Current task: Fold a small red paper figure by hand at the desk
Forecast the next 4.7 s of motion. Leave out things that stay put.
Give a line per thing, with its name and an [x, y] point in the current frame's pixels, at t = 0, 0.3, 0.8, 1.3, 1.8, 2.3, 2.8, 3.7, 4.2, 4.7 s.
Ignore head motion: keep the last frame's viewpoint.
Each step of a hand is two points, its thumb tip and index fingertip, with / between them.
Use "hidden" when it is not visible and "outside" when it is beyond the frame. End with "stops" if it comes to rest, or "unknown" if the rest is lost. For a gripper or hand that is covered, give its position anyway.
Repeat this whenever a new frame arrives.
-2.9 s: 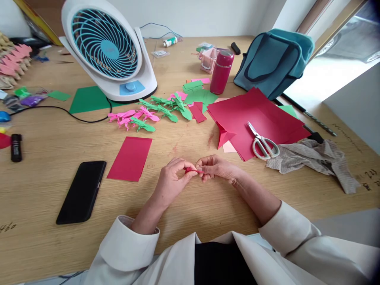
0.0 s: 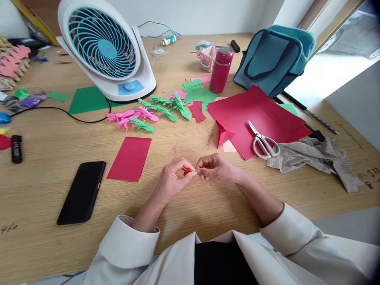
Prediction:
right hand: [195, 174]/[198, 176] [194, 172]/[197, 173] [194, 171]/[197, 172] [195, 168]/[198, 172] [193, 168]/[197, 171] [193, 167]/[198, 170] [193, 170]/[199, 172] [195, 165]/[197, 166] [198, 166]/[197, 169] [198, 166]/[198, 170]

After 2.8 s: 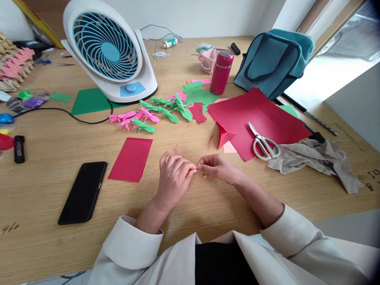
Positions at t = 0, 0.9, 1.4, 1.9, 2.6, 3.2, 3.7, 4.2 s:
left hand: [195, 169]/[195, 171] [191, 168]/[192, 171] [192, 167]/[191, 170] [192, 168]/[192, 171] [191, 166]/[191, 168] [193, 164]/[189, 163] [191, 164]/[185, 151] [194, 165]/[193, 165]

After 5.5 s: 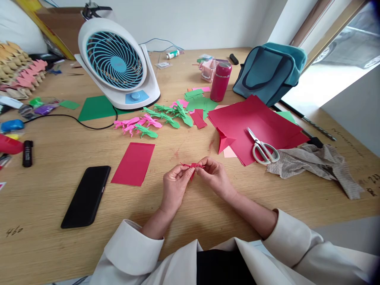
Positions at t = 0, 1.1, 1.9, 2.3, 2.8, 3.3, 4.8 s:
left hand: [194, 169]/[193, 170] [193, 167]/[188, 158] [200, 175]/[195, 158] [194, 169]/[192, 165] [191, 168]/[189, 170] stops
right hand: [194, 168]/[198, 169] [194, 168]/[196, 166] [196, 172]/[193, 177] [195, 166]/[198, 169] [193, 170]/[194, 171] [194, 167]/[199, 171] [196, 175]/[191, 174]

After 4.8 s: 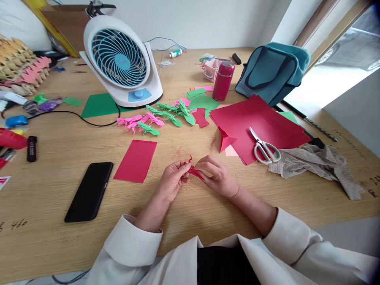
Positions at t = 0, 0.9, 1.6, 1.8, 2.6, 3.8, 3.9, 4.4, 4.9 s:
right hand: [198, 173]/[194, 171] [198, 172]/[195, 173] [198, 170]/[196, 171] [197, 169]/[198, 171] [198, 165]/[201, 163] [196, 169]/[198, 170] [197, 169]/[198, 171] [196, 167]/[199, 170] [195, 166]/[198, 165]

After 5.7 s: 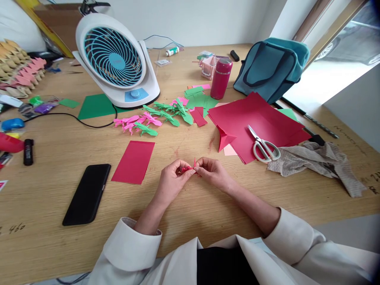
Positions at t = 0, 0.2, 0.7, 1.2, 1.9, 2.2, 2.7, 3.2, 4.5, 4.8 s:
small red paper figure: [191, 169] [191, 168] [193, 165] [193, 169] [195, 171] [195, 171] [200, 165] stops
left hand: [195, 169]/[190, 172] [196, 170]/[191, 172] [192, 167]/[189, 164] [193, 168]/[188, 164] [190, 167]/[193, 163] [191, 167]/[191, 171] [188, 166]/[193, 165] [195, 173]/[198, 174] [195, 171]/[196, 173] [194, 170]/[194, 173]
right hand: [192, 168]/[196, 171] [192, 169]/[197, 172] [195, 163]/[198, 168] [193, 168]/[197, 170] [191, 172]/[195, 173] [191, 172]/[196, 172] [199, 162]/[201, 165] [197, 165]/[199, 168] stops

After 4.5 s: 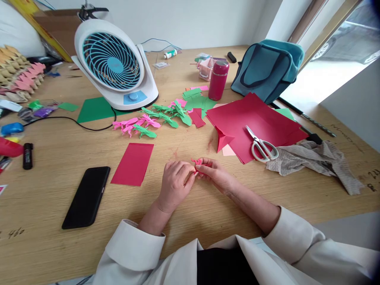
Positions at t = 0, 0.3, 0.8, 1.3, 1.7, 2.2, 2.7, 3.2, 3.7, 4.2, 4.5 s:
left hand: [194, 172]/[195, 174] [193, 171]/[193, 174] [192, 168]/[189, 172] [194, 172]/[192, 165] [193, 171]/[194, 171] [195, 172]/[193, 178] [197, 173]/[196, 176] [195, 171]/[196, 174] [191, 169]/[198, 174] [195, 171]/[194, 170] [195, 170]/[190, 176]
right hand: [194, 166]/[198, 168] [194, 166]/[198, 168] [194, 166]/[198, 168] [195, 167]/[199, 168] [192, 168]/[198, 168] [192, 169]/[196, 170] [194, 168]/[198, 169] [195, 168]/[198, 169] [197, 168]/[199, 168] [191, 174]/[195, 173] [191, 173]/[194, 170]

